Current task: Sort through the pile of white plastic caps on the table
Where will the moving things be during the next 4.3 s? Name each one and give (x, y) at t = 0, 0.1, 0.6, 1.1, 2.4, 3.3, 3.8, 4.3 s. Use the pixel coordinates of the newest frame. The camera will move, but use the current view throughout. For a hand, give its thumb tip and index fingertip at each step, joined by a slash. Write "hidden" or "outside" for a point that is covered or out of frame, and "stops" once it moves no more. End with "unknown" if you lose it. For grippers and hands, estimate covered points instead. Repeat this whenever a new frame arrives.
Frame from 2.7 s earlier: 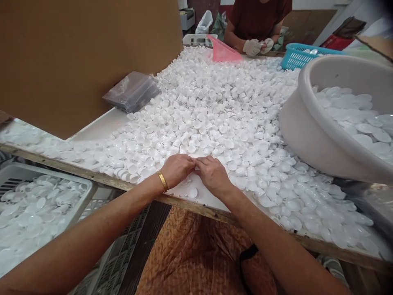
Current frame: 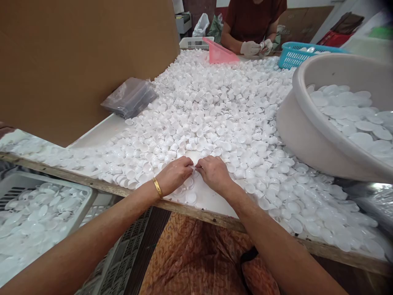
left hand: (192, 171)/(190, 175) (192, 171)/(191, 174) (194, 173)/(188, 176) (192, 173)/(189, 175) (196, 162)/(191, 159) (192, 155)/(192, 158) (187, 160)/(185, 155) (195, 170)/(191, 174)
right hand: (198, 167)/(198, 169) (199, 168)/(199, 168) (200, 167)/(200, 170) (196, 168)/(199, 172) (207, 157)/(204, 158) (198, 163)/(194, 160) (201, 171)/(199, 166) (199, 174)/(199, 168)

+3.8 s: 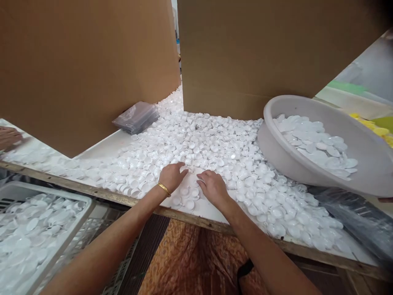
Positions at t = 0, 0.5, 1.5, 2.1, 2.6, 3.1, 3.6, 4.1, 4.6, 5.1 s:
handful of white plastic caps: (189, 197) (189, 197) (189, 197) (189, 197) (189, 197) (189, 197) (189, 197) (187, 202) (197, 201) (27, 244)
left hand: (187, 170)/(185, 167) (194, 179)/(190, 184) (195, 181)/(192, 184) (196, 180)/(193, 181) (195, 182)/(192, 186) (193, 178)/(191, 182) (196, 180)/(195, 184) (178, 198)/(184, 193) (188, 201)/(191, 199) (11, 254)/(28, 244)
right hand: (199, 180)/(197, 177) (198, 184)/(198, 179) (198, 184)/(200, 179) (199, 174)/(195, 174) (199, 176)/(197, 178) (200, 178)/(199, 181) (200, 183)/(197, 181) (199, 193)/(199, 186) (199, 203)/(196, 196) (44, 237)/(28, 233)

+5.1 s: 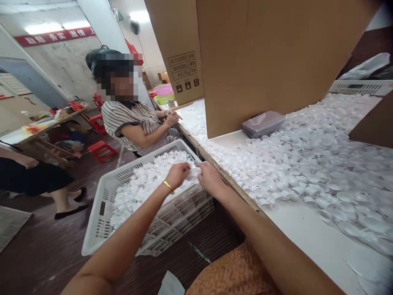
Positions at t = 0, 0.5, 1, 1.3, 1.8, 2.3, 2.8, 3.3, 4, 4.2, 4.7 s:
white plastic cap: hidden hidden (387, 281) (387, 281) (387, 281) (387, 281) (360, 264) (329, 234) (334, 233) hidden hidden
left hand: (187, 172)/(191, 171) (244, 191)/(247, 190) (364, 260)/(359, 256) (340, 239)/(338, 235) (345, 228)/(331, 231) (357, 224)/(356, 221) (342, 228)/(345, 218) (332, 236)/(318, 237) (328, 238)/(322, 238) (335, 253)/(320, 249) (330, 247)/(312, 241)
right hand: (201, 174)/(195, 167) (270, 224)/(258, 213) outside outside outside (392, 245)/(383, 234) (375, 266)/(365, 258) (331, 242)/(336, 239) (332, 230)/(329, 232) (345, 241)/(336, 235) (336, 246)/(334, 235)

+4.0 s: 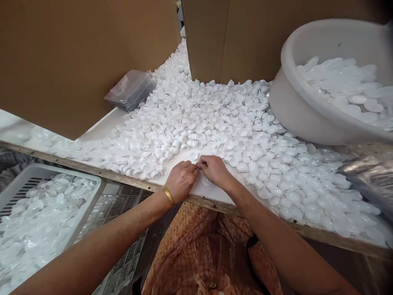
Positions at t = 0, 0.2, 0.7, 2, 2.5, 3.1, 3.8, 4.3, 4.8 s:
white plastic cap: (199, 167) hidden hidden (196, 185) stops
left hand: (196, 174)/(195, 176) (198, 183)/(193, 186) (193, 183)/(186, 187) (197, 167)/(194, 169) (200, 168)/(199, 169) (191, 162)/(187, 166) (188, 169)/(185, 177) (216, 151)/(216, 152) (195, 160)/(200, 152)
right hand: (198, 166)/(197, 169) (201, 170)/(198, 169) (202, 175)/(200, 167) (202, 159)/(200, 163) (202, 159)/(200, 163) (196, 163)/(196, 164) (203, 166)/(199, 165) (214, 178)/(214, 174) (207, 173)/(208, 163)

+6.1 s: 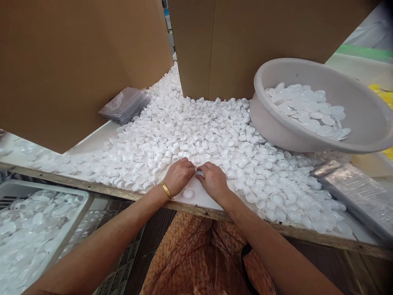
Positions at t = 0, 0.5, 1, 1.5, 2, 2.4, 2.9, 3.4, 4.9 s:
left hand: (196, 172)/(192, 177) (196, 172)/(191, 176) (195, 172)/(193, 173) (194, 174)/(191, 178) (194, 182)/(190, 185) (194, 177)/(190, 182) (188, 164)/(187, 168) (192, 168)/(191, 172) (191, 176)/(189, 179)
right hand: (197, 175)/(198, 171) (200, 164)/(195, 163) (196, 166)/(195, 166) (197, 166)/(195, 169) (196, 171)/(195, 175) (206, 177)/(201, 171) (197, 176)/(198, 174) (198, 169)/(195, 159) (217, 158)/(212, 155)

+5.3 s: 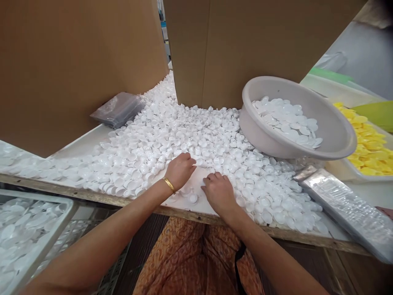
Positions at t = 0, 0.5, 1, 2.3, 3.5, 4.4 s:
left hand: (194, 167)/(193, 166) (190, 160)/(188, 165) (193, 176)/(187, 181) (196, 178)/(199, 179) (187, 171)/(189, 172) (188, 171)/(188, 172)
right hand: (203, 188)/(205, 185) (196, 180)/(195, 174) (195, 179)/(195, 173) (198, 173)/(195, 173) (198, 170)/(196, 167) (195, 166)/(194, 167)

